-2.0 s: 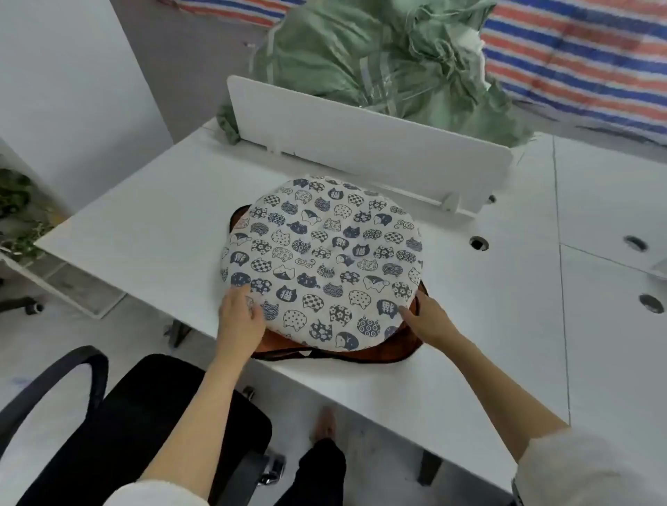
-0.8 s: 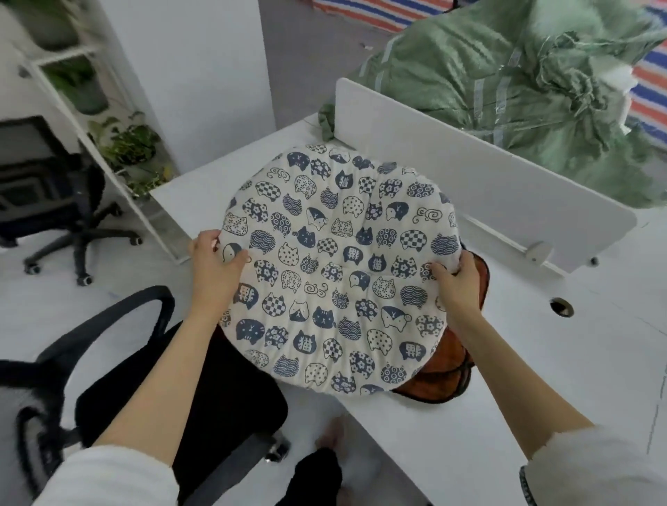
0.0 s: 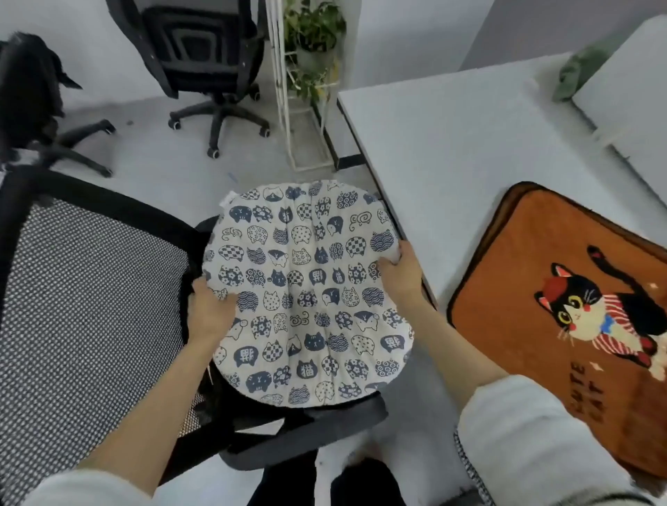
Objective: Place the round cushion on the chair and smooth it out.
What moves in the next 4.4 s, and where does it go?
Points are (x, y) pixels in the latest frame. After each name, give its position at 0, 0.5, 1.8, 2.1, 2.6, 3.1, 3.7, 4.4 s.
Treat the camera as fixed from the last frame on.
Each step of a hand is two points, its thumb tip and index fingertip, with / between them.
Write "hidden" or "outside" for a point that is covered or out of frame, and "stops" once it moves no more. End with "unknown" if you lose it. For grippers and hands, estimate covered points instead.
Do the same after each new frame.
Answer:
round white cat-print cushion: (306, 292) (293, 319) (295, 313) stops
left hand: (233, 294)/(211, 282) (234, 301)/(219, 277) (261, 289)/(249, 271) (261, 293)/(248, 275) (295, 320)/(290, 303) (283, 329)/(271, 311) (276, 349)/(259, 334) (296, 364)/(281, 348)
right hand: (383, 259)/(389, 245) (368, 328)/(372, 329) (325, 291)/(324, 272) (324, 292)/(325, 273) (307, 322)/(306, 302) (323, 325)/(322, 307) (328, 338)/(337, 320) (316, 355)/(329, 334)

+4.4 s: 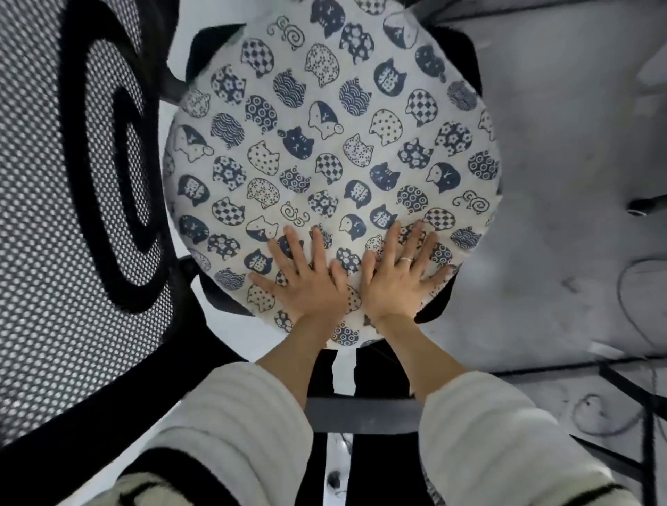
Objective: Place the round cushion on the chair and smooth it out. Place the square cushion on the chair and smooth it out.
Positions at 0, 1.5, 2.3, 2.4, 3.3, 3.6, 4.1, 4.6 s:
left hand: (335, 258)/(312, 228) outside unknown
right hand: (370, 252)/(398, 222) outside unknown

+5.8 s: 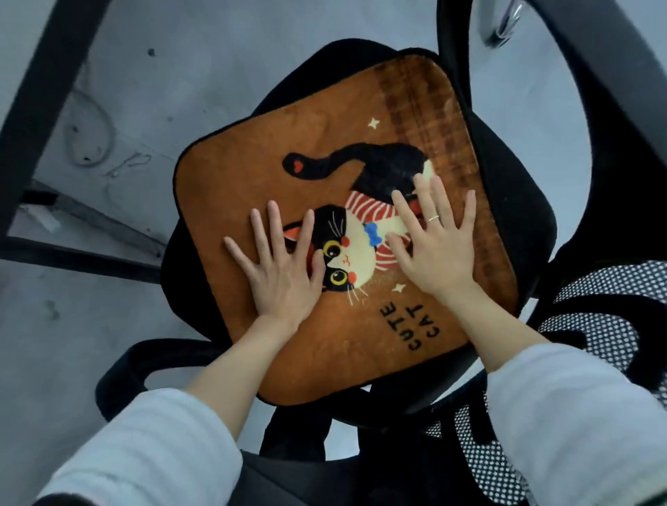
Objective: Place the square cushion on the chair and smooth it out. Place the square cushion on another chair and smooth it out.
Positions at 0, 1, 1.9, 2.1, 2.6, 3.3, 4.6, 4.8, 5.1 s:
left hand: (316, 250)/(304, 207) (338, 270)/(332, 231) (336, 291)/(326, 263) (300, 340)/(305, 301) unknown
right hand: (391, 230)/(397, 190) (374, 258)/(372, 221) (391, 269)/(398, 242) (368, 313)/(375, 291) unknown

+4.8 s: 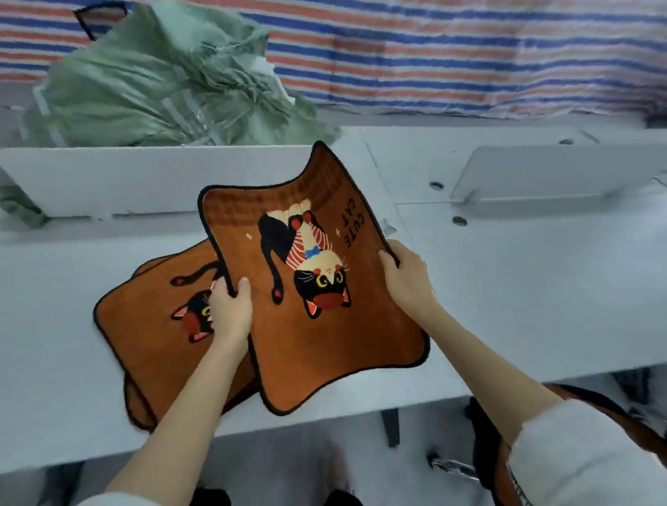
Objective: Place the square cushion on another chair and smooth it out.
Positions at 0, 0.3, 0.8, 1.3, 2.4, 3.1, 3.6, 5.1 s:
square orange cat cushion: (316, 280) (493, 328) outside outside outside outside outside outside
left hand: (241, 274)/(244, 266) (417, 290)/(413, 282) outside outside outside outside outside outside
right hand: (385, 249)/(370, 251) (631, 322)/(601, 309) unknown

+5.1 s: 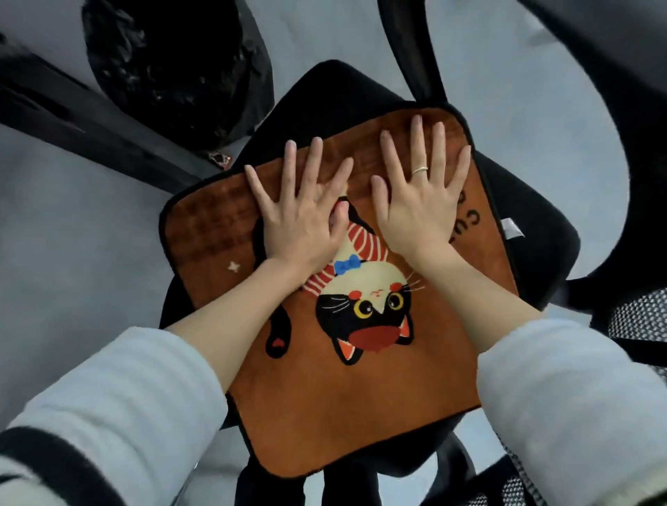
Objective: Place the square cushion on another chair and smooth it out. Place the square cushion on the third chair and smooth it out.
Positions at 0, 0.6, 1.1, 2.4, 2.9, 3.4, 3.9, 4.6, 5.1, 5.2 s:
left hand: (340, 201)/(345, 156) (274, 229)/(260, 183) (336, 272)/(341, 227) (337, 351)/(327, 305) (326, 385)/(307, 345) (351, 384)/(317, 355) (292, 434)/(291, 390) outside unknown
right hand: (378, 176)/(389, 138) (400, 224)/(418, 178) (367, 252)/(374, 213) (386, 328)/(415, 295) (424, 335)/(447, 299) (442, 325)/(472, 294) (407, 436)/(411, 394) outside unknown

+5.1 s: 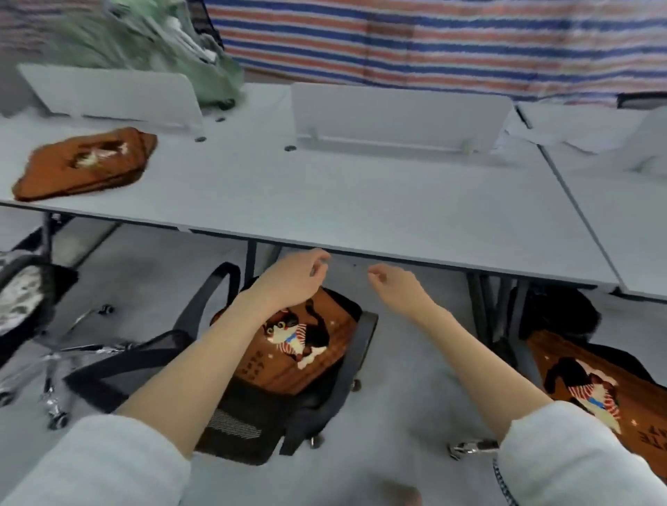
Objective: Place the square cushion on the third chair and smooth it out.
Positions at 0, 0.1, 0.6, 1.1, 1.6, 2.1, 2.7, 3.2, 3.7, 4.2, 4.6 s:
square orange cat cushion: (85, 162) (85, 162) (85, 162) (85, 162) (85, 162) (79, 167) (75, 142) (29, 164) (149, 460) hidden hidden
left hand: (328, 259)/(335, 251) (263, 259)/(275, 251) outside/(4, 251) outside (12, 173)/(18, 170) (20, 161)/(13, 164) (24, 123)/(32, 117) outside (111, 213)/(106, 217) outside unknown
right hand: (370, 273)/(366, 273) (313, 265)/(310, 265) (57, 247)/(69, 247) (42, 174)/(52, 176) (85, 158)/(100, 158) (119, 151)/(133, 156) (86, 104)/(92, 103) outside outside unknown

